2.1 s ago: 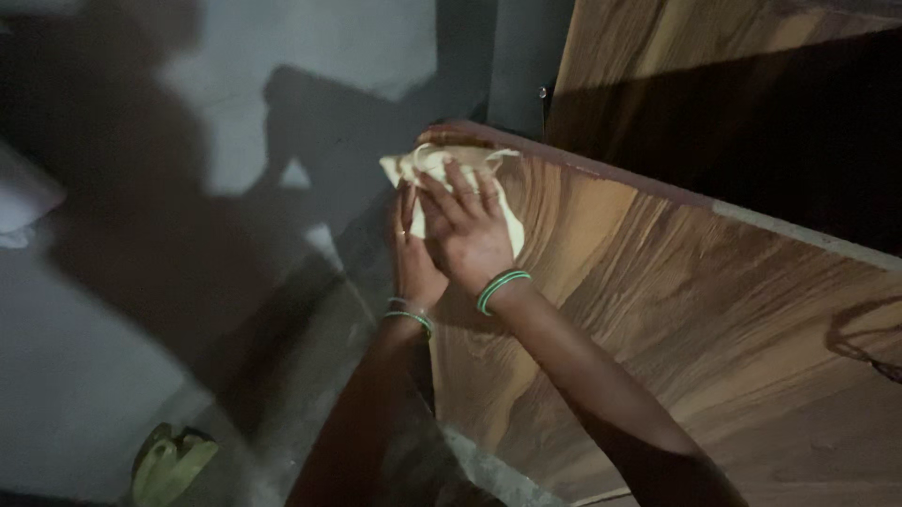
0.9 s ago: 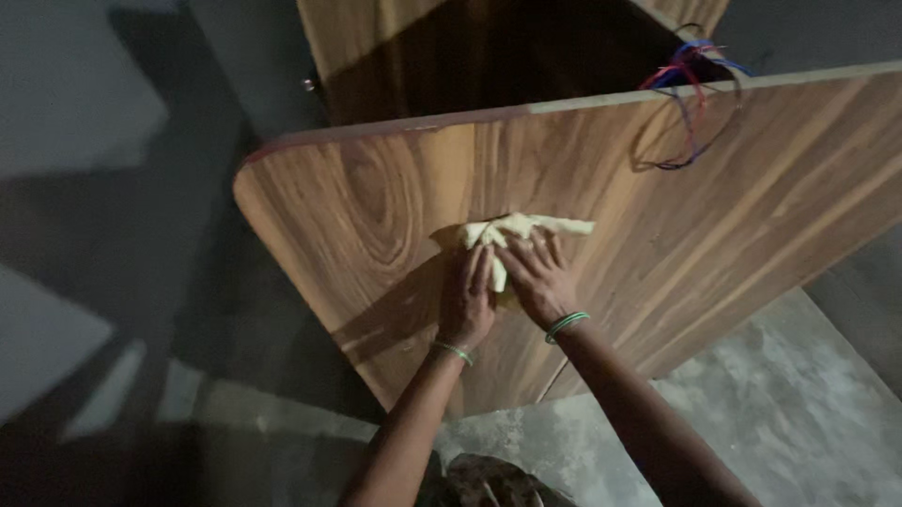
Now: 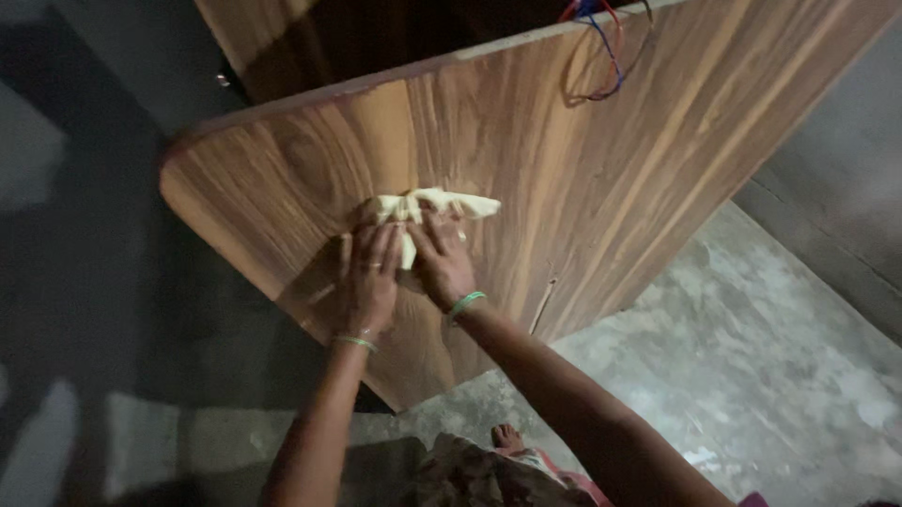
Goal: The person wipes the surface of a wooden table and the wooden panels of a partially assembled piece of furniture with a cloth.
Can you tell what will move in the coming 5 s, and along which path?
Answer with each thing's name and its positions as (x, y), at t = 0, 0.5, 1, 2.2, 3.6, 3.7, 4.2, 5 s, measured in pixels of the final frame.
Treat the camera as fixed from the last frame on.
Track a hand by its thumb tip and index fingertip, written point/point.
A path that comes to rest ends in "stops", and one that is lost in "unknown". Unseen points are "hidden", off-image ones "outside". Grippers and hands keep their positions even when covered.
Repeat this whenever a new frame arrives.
pale yellow cloth: (427, 215) (340, 260) (383, 253) (523, 185) (697, 99) (701, 99) (737, 64) outside
left hand: (390, 257)/(399, 222) (354, 299)/(309, 278) (400, 288)/(357, 269) (524, 226)/(499, 196) (665, 145)/(691, 106) (671, 142)/(699, 102) (706, 107)/(736, 67) (827, 19)/outside
right hand: (408, 259)/(412, 222) (350, 305)/(323, 282) (396, 290)/(369, 270) (524, 221)/(512, 189) (661, 141)/(690, 98) (666, 140)/(694, 96) (695, 106)/(726, 69) (820, 17)/outside

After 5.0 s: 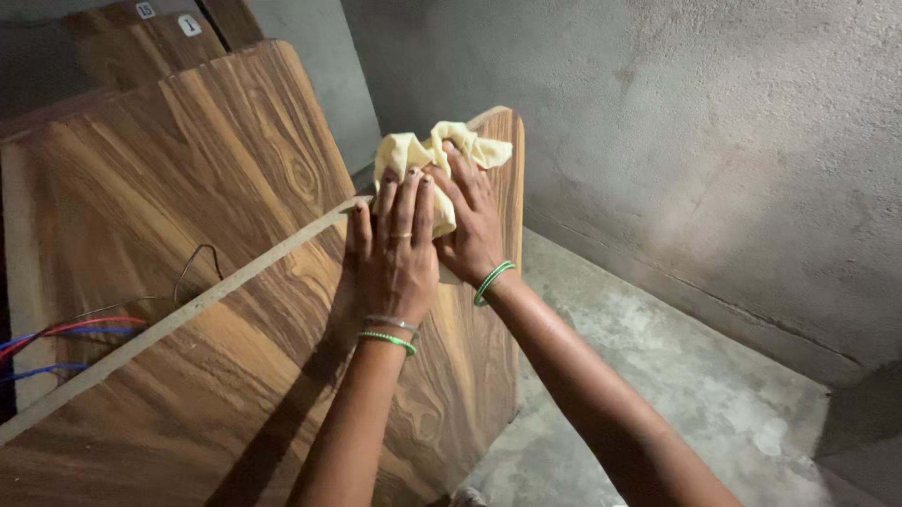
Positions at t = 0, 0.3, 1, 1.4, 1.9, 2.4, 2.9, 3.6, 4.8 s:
pale yellow cloth: (437, 163) (469, 134) (503, 182) (486, 246) (404, 285) (272, 342) (284, 411) outside outside
left hand: (427, 230)/(423, 181) (460, 190)/(460, 139) (494, 224)/(501, 188) (472, 303)/(479, 258) (391, 345)/(393, 304) (278, 412)/(236, 386) (296, 476)/(254, 452) outside outside
right hand: (433, 217)/(431, 167) (460, 184)/(468, 135) (478, 227)/(510, 187) (466, 287)/(481, 251) (383, 322)/(397, 285) (284, 397)/(243, 369) (297, 451)/(262, 437) outside outside

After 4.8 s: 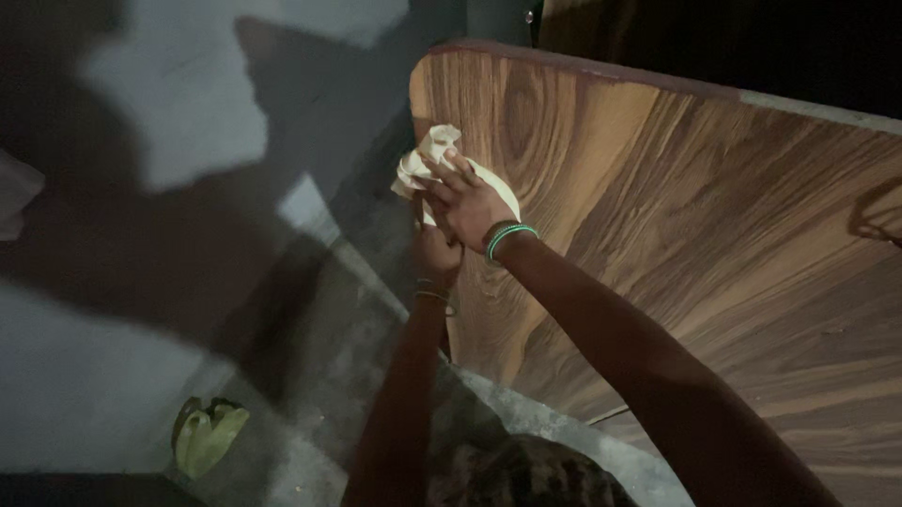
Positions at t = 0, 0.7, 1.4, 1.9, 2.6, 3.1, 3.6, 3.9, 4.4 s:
pale yellow cloth: (448, 172) (505, 255) (633, 303) (754, 337) outside outside outside outside outside
left hand: (467, 220)/(431, 184) (517, 296)/(492, 268) (628, 341)/(601, 312) (731, 378)/(702, 339) outside outside outside outside (872, 437)/(876, 398)
right hand: (449, 238)/(427, 202) (505, 292)/(487, 265) (640, 353)/(617, 332) (746, 380)/(727, 344) outside outside outside outside (845, 410)/outside

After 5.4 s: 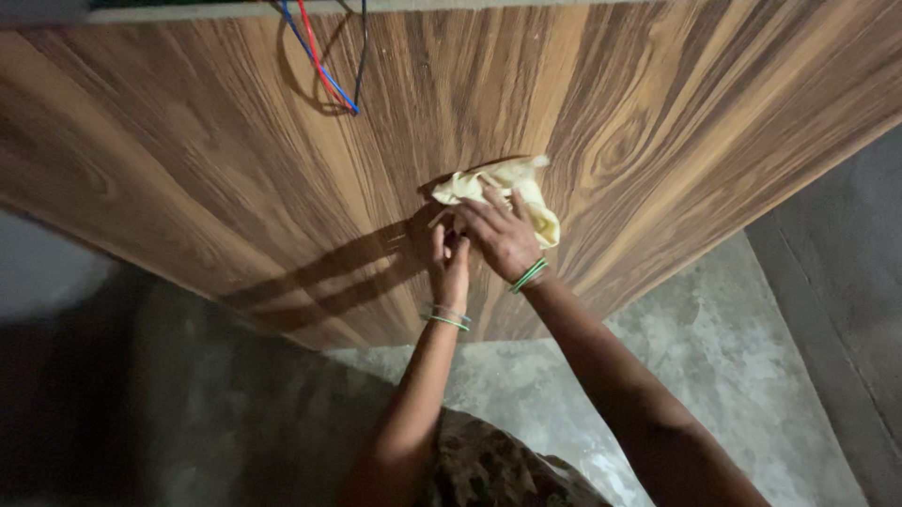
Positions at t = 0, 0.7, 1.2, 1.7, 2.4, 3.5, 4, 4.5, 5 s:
pale yellow cloth: (500, 194) (425, 135) (282, 141) (111, 64) (22, 90) (513, 139) (702, 28) (787, 5) (792, 2)
left hand: (466, 236)/(446, 217) (384, 198)/(361, 171) (268, 198)/(235, 163) (120, 135)/(64, 83) (42, 149)/outside (482, 195)/(473, 151) (648, 97)/(670, 29) (761, 54)/outside (756, 60)/outside
right hand: (476, 234)/(461, 208) (383, 188)/(368, 141) (266, 199)/(229, 148) (124, 137)/(53, 73) (53, 180)/(6, 148) (499, 192)/(484, 146) (657, 98)/(698, 20) (742, 65)/outside (744, 66)/outside

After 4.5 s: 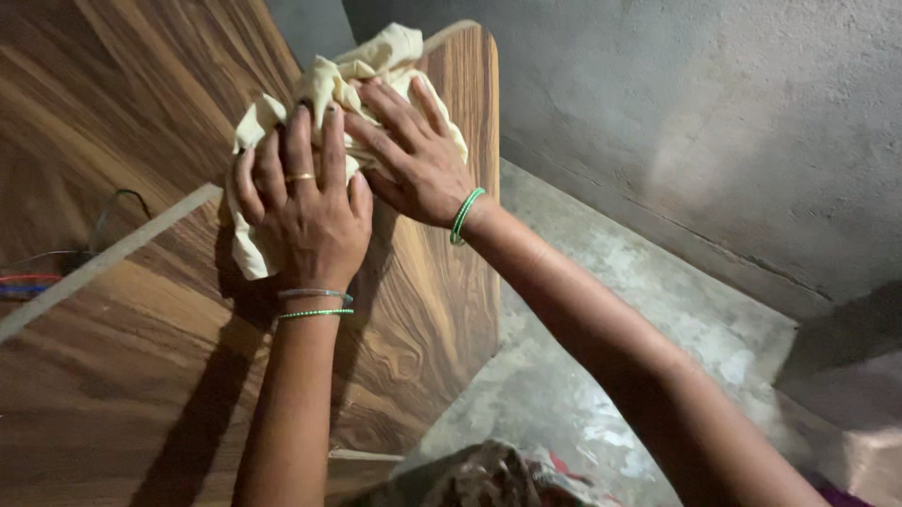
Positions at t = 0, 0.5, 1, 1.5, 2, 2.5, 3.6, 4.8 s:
pale yellow cloth: (338, 127) (338, 125) (336, 117) (338, 123) (357, 107) (419, 77) (419, 161) (369, 257)
left hand: (353, 166)/(328, 113) (353, 173)/(334, 118) (358, 172)/(337, 120) (360, 158)/(336, 116) (381, 136)/(363, 99) (441, 113)/(440, 71) (441, 210)/(436, 175) (372, 294)/(372, 259)
right hand: (361, 168)/(342, 105) (359, 171)/(353, 113) (360, 173)/(356, 121) (364, 176)/(352, 124) (386, 156)/(375, 104) (440, 129)/(446, 78) (470, 186)/(445, 169) (402, 269)/(378, 255)

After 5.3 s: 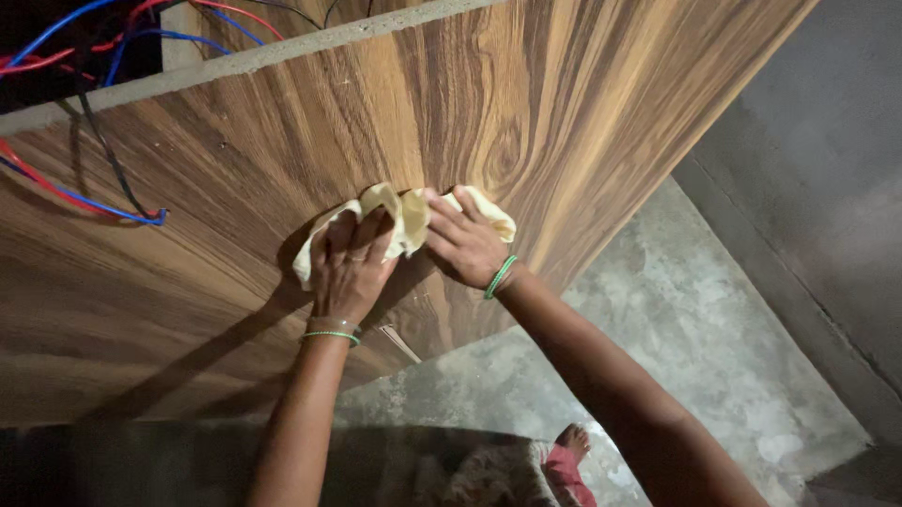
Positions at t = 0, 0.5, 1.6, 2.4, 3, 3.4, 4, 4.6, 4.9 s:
pale yellow cloth: (402, 225) (420, 233) (530, 240) (450, 268) (463, 264) (521, 235) (574, 226) (519, 265) (478, 282)
left hand: (396, 248)/(387, 212) (420, 255)/(402, 232) (522, 263)/(535, 240) (464, 297)/(437, 268) (460, 272)/(456, 262) (513, 248)/(518, 236) (567, 247)/(578, 229) (515, 276)/(523, 265) (474, 293)/(474, 283)
right hand: (431, 246)/(417, 227) (461, 248)/(440, 236) (541, 255)/(538, 236) (471, 289)/(460, 274) (475, 275)/(470, 269) (528, 241)/(528, 233) (577, 241)/(592, 232) (527, 271)/(529, 263) (487, 288)/(482, 280)

